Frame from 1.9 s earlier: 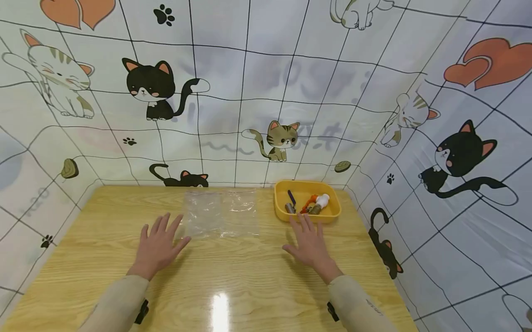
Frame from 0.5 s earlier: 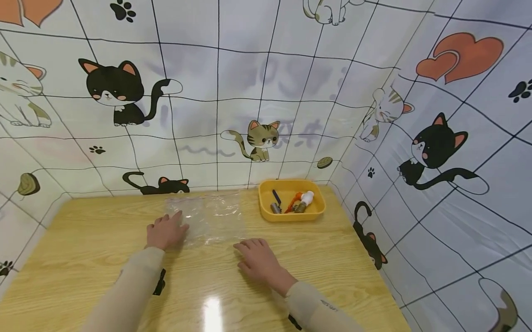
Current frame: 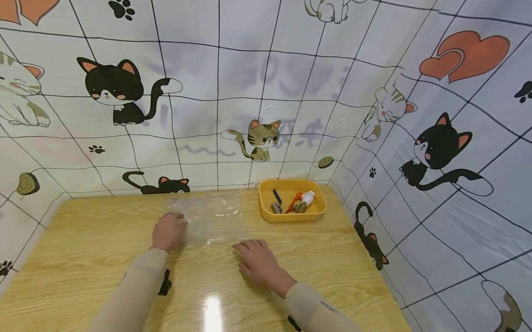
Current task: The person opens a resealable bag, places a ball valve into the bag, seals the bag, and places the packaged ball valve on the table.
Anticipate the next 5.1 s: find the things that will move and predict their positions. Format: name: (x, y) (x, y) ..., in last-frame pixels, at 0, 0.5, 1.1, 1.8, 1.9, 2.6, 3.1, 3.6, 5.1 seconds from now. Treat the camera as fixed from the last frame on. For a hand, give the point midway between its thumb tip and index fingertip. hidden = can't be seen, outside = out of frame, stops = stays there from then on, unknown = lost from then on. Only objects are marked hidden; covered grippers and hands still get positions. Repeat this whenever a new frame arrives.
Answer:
clear resealable plastic bag: (189, 222) (188, 226) (193, 234) (204, 237) (207, 238) (211, 249) (212, 253) (213, 256) (213, 264)
left hand: (187, 221) (184, 217) (193, 214) (202, 219) (202, 220) (211, 234) (219, 237) (221, 234) (229, 242)
right hand: (239, 255) (238, 255) (237, 254) (241, 242) (242, 238) (232, 232) (229, 239) (231, 242) (231, 243)

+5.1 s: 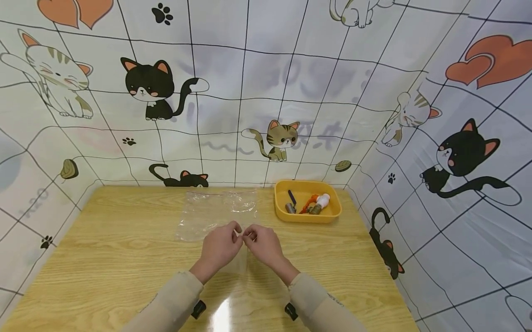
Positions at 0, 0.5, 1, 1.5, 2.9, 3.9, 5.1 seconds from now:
left hand: (243, 236) (241, 238) (241, 234) (238, 233) (228, 238) (227, 239) (225, 235)
right hand: (246, 237) (247, 238) (248, 238) (252, 244) (239, 258) (245, 243) (287, 206)

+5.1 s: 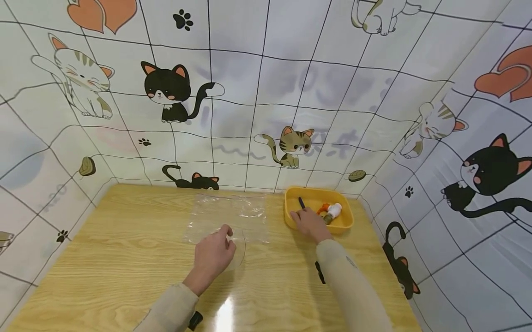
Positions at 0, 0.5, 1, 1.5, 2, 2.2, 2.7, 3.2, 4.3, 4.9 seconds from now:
metal ball valve with dark handle: (302, 208) (302, 208) (295, 213) (294, 213) (294, 213) (293, 213) (292, 213) (296, 211) (298, 213) (291, 216)

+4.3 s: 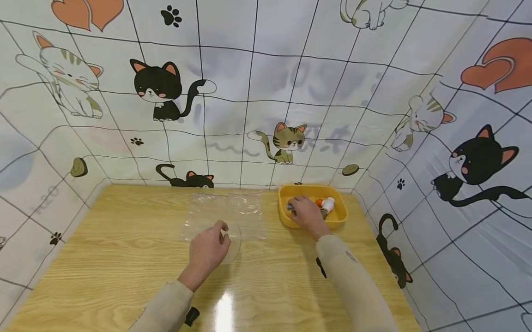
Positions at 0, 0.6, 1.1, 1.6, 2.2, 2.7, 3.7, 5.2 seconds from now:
clear resealable plastic bag: (225, 252) (227, 251) (229, 251) (229, 252) (230, 253) (232, 253) (234, 253) (238, 248)
metal ball valve with dark handle: (293, 207) (286, 211) (256, 231) (242, 244) (242, 242) (243, 244) (242, 253) (240, 252)
right hand: (294, 208) (286, 212) (256, 232) (243, 246) (241, 244) (236, 241) (238, 248) (247, 238)

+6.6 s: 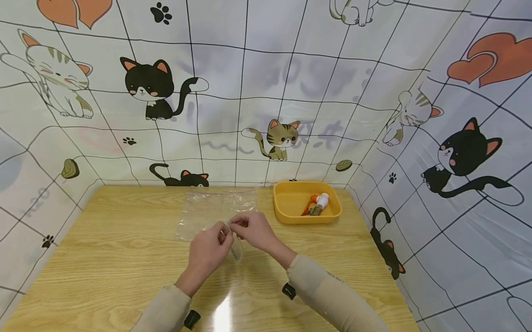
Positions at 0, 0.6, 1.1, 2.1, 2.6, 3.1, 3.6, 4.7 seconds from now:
left hand: (232, 236) (233, 223) (234, 230) stops

